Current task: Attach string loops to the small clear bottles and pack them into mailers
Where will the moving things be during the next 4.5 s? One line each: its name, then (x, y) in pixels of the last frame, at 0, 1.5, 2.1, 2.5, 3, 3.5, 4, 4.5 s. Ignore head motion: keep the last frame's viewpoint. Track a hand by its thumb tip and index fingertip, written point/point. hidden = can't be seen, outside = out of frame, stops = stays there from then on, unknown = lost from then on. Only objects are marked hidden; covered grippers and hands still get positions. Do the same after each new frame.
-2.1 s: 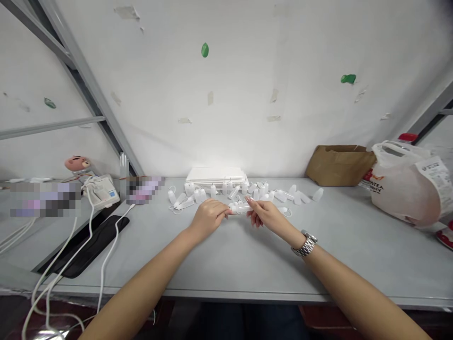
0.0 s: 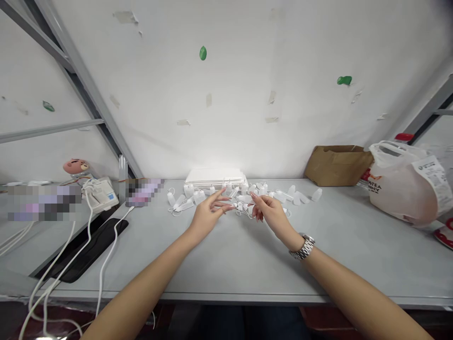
small clear bottle with string loop: (244, 199) (235, 208) (239, 207) (239, 207) (239, 208) (239, 209) (292, 168) (281, 192)
left hand: (230, 205)/(226, 186) (218, 191)/(218, 193) (222, 196)/(223, 201) (221, 196)/(224, 202) (225, 200)/(225, 203) (227, 201)/(227, 202) (207, 184)/(223, 190) (215, 192)/(221, 194)
right hand: (253, 193)/(253, 208) (242, 207)/(244, 222) (243, 210)/(245, 214) (242, 211)/(246, 215) (242, 213)/(246, 217) (239, 214)/(238, 210) (286, 172)/(284, 179) (278, 198)/(285, 200)

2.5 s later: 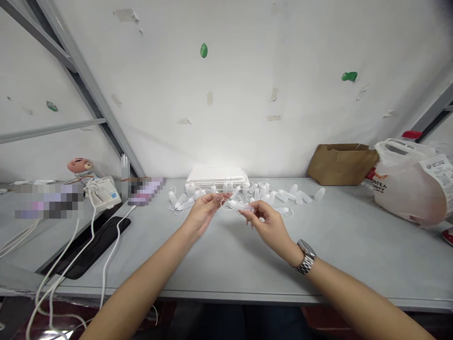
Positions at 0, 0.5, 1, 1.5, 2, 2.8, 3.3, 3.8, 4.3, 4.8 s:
small clear bottle with string loop: (240, 206) (240, 207) (241, 208) (295, 167) (283, 192) (279, 197) (283, 195) (283, 195) hidden hidden
small clear bottle: (320, 194) (320, 194) (320, 194) (320, 194) (320, 194) (320, 194) (318, 187) (317, 180) (315, 174) (255, 200)
left hand: (222, 195)/(225, 201) (226, 200)/(227, 202) (228, 200)/(228, 201) (208, 183)/(224, 189) (216, 191)/(222, 193) (215, 192)/(219, 193) (225, 200)/(229, 201) (234, 213)/(239, 207) (233, 212)/(243, 207) (238, 215)/(240, 217)
right hand: (243, 210)/(247, 215) (243, 212)/(248, 216) (240, 213)/(239, 210) (289, 171)/(286, 178) (280, 197)/(287, 200) (279, 203)/(281, 204) (289, 196)/(290, 195) unknown

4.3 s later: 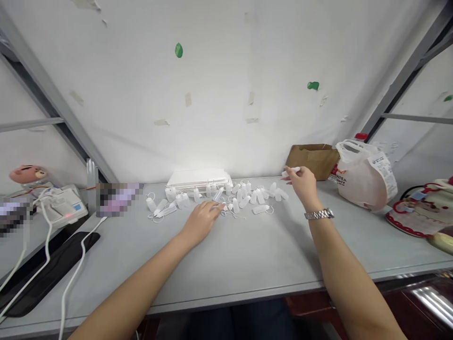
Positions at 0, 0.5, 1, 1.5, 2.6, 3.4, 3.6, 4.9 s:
small clear bottle: (290, 172) (235, 201) (227, 207) (223, 212) stops
left hand: (216, 214)/(226, 208) (221, 216)/(223, 218) (215, 205)/(215, 203) (215, 203)/(218, 203) (215, 203)/(218, 206) (217, 207)/(222, 207) (218, 207)/(222, 208) (205, 212)/(219, 212)
right hand: (285, 169)/(287, 174) (231, 203)/(239, 208) (225, 214)/(233, 217) (223, 217)/(232, 221) (225, 217)/(222, 211) (219, 219)/(223, 222) (219, 220)/(224, 225) (227, 207)/(226, 222)

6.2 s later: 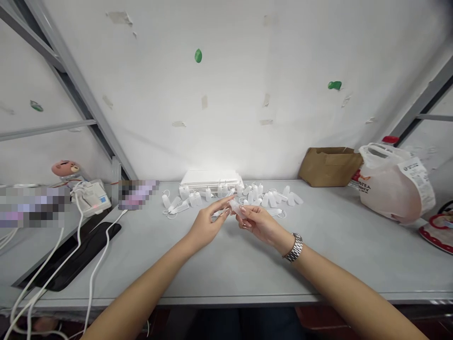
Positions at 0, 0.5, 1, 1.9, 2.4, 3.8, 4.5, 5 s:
small clear bottle: (236, 208) (236, 214) (235, 214) (232, 215) (232, 212) (236, 220) (235, 219) (233, 211)
left hand: (231, 210)/(235, 197) (230, 207)/(234, 207) (232, 206)/(236, 205) (227, 204)/(234, 206) (227, 203)/(235, 206) (233, 217)/(218, 223) (232, 216)/(222, 222) (226, 202)/(229, 199)
right hand: (242, 207)/(245, 222) (238, 210)/(237, 224) (237, 210)/(233, 221) (230, 219)/(231, 223) (236, 216)/(234, 223) (232, 224)/(232, 222) (234, 223)/(235, 226) (231, 219)/(235, 220)

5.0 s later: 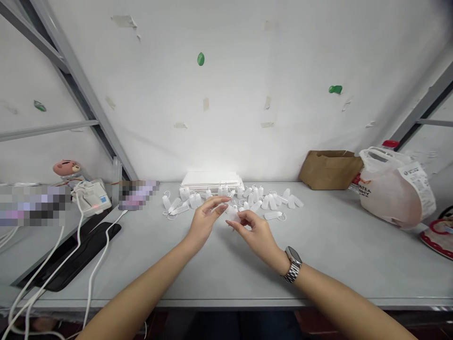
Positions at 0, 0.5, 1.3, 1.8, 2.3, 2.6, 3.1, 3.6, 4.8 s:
small clear bottle: (233, 213) (231, 218) (243, 198) (239, 205) (238, 209) (236, 212) (236, 213) (236, 213) (233, 216)
white bottle cap with string: (229, 206) (228, 211) (215, 216) (216, 215) (219, 213) (226, 212) (226, 212) (226, 212) (224, 215)
left hand: (226, 204)/(229, 201) (228, 207)/(236, 212) (211, 195)/(212, 194) (219, 214)/(218, 214) (221, 214)/(220, 213) (227, 214)/(225, 213) (227, 213)/(228, 210) (223, 212)/(225, 211) (224, 208)/(221, 223)
right hand: (231, 221)/(235, 223) (229, 222)/(233, 229) (243, 205)/(239, 207) (240, 208)/(238, 207) (240, 212)/(239, 207) (238, 213)/(236, 209) (240, 215)/(236, 209) (239, 215)/(236, 211) (237, 216)/(239, 225)

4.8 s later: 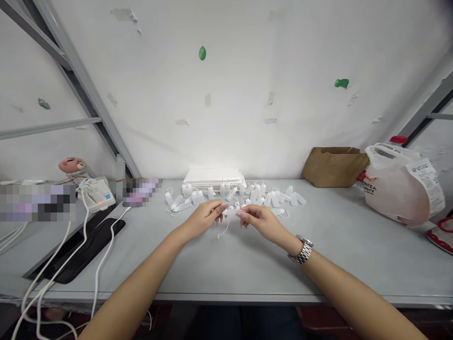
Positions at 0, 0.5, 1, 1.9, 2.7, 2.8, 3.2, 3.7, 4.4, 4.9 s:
small clear bottle: (235, 212) (236, 214) (238, 212) (237, 212) (238, 206) (240, 203) (241, 211) (241, 201) (240, 204) (240, 205)
white bottle cap with string: (226, 212) (226, 211) (229, 212) (228, 212) (230, 206) (233, 203) (235, 210) (235, 200) (232, 202) (232, 204)
left hand: (226, 204)/(224, 219) (228, 204)/(223, 220) (230, 213)/(227, 219) (228, 215)/(226, 218) (225, 202)/(227, 207) (225, 202)/(226, 194) (234, 211)/(236, 208) (226, 202)/(226, 198) (226, 202)/(224, 189) (229, 204)/(228, 191)
right hand: (240, 212)/(241, 222) (239, 217)/(237, 210) (244, 203)/(241, 218) (241, 209)/(243, 215) (243, 205)/(242, 214) (246, 201)/(245, 213) (239, 209)/(239, 218) (248, 200)/(244, 202) (248, 208)/(242, 200) (247, 209)/(241, 202)

